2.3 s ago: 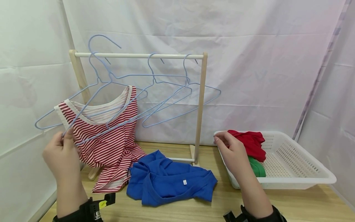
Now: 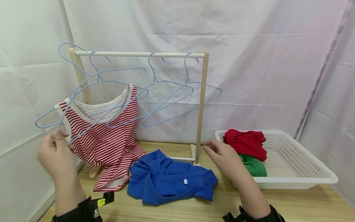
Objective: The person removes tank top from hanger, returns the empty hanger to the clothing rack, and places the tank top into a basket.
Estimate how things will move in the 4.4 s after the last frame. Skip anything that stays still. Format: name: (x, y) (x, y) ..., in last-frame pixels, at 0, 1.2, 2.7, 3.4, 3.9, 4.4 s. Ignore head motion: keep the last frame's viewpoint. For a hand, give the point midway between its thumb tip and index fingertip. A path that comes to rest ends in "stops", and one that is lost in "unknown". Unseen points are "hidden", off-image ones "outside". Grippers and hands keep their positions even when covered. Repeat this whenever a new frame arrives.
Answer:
light blue wire hanger: (95, 90) (123, 95) (141, 98) (136, 99) stops
left hand: (61, 133) (89, 124) (107, 121) (90, 124) (72, 127) (54, 130)
right hand: (204, 148) (202, 149) (194, 161) unknown

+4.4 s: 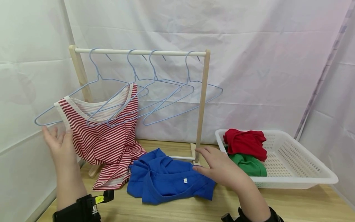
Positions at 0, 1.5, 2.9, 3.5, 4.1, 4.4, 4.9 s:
light blue wire hanger: (99, 96) (106, 100) (100, 99) (99, 96) stops
red and white striped tank top: (109, 138) (113, 139) (106, 137) (104, 132) stops
blue shirt: (169, 178) (169, 178) (163, 177) (161, 177) stops
left hand: (53, 128) (59, 129) (43, 126) (92, 121) (132, 129) (134, 130) (136, 131)

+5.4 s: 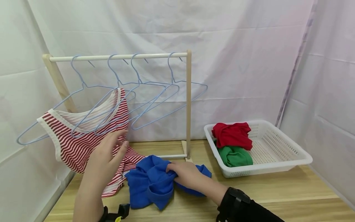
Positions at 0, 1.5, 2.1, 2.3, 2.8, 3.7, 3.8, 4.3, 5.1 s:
blue shirt: (158, 181) (199, 151) (227, 136) (232, 136) (242, 137) (246, 141) (246, 141) (241, 144) (237, 144)
left hand: (126, 137) (136, 145) (136, 146) (136, 146) (136, 146) (136, 146) (136, 146) (136, 147) (129, 140)
right hand: (169, 178) (211, 135) (241, 119) (248, 119) (262, 122) (276, 132) (275, 134) (269, 144) (252, 147)

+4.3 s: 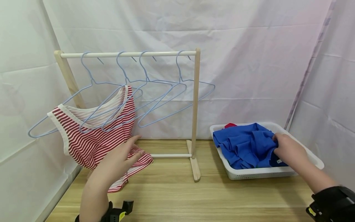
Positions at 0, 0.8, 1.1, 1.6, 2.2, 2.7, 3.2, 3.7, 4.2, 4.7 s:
light blue wire hanger: (93, 102) (93, 102) (93, 102) (93, 102) (93, 102) (93, 102) (93, 102) (99, 106) (101, 108) (103, 105)
red and white striped tank top: (101, 141) (101, 141) (101, 141) (101, 141) (101, 141) (101, 141) (101, 141) (109, 145) (111, 147) (112, 147)
left hand: (142, 145) (135, 138) (131, 135) (109, 131) (81, 129) (54, 131) (42, 135) (46, 135) (51, 140) (53, 139)
right hand: (278, 147) (260, 150) (246, 147) (220, 143) (210, 146) (208, 149) (208, 151) (205, 153) (203, 155) (202, 158)

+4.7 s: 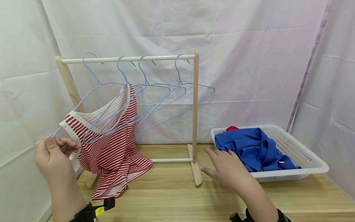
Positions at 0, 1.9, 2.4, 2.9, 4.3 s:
light blue wire hanger: (102, 107) hidden (100, 117) (110, 125) (136, 145)
red and white striped tank top: (110, 147) hidden (106, 155) (110, 159) (116, 169)

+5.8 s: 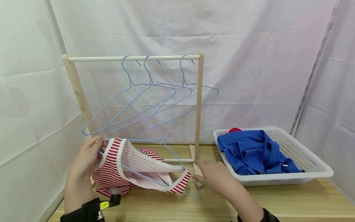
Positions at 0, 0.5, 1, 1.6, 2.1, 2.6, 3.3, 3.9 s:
light blue wire hanger: (155, 159) (158, 157) (164, 153) (178, 151) (195, 154) (204, 154) (206, 154) (214, 151)
red and white striped tank top: (128, 172) (133, 171) (141, 172) (153, 173) (158, 173) (164, 173) (172, 174) (173, 172)
left hand: (103, 142) (101, 141) (104, 141) (114, 149) (130, 150) (141, 148) (153, 160) (148, 156)
right hand: (194, 171) (193, 173) (201, 168) (211, 155) (211, 153) (213, 151) (216, 148) (223, 146)

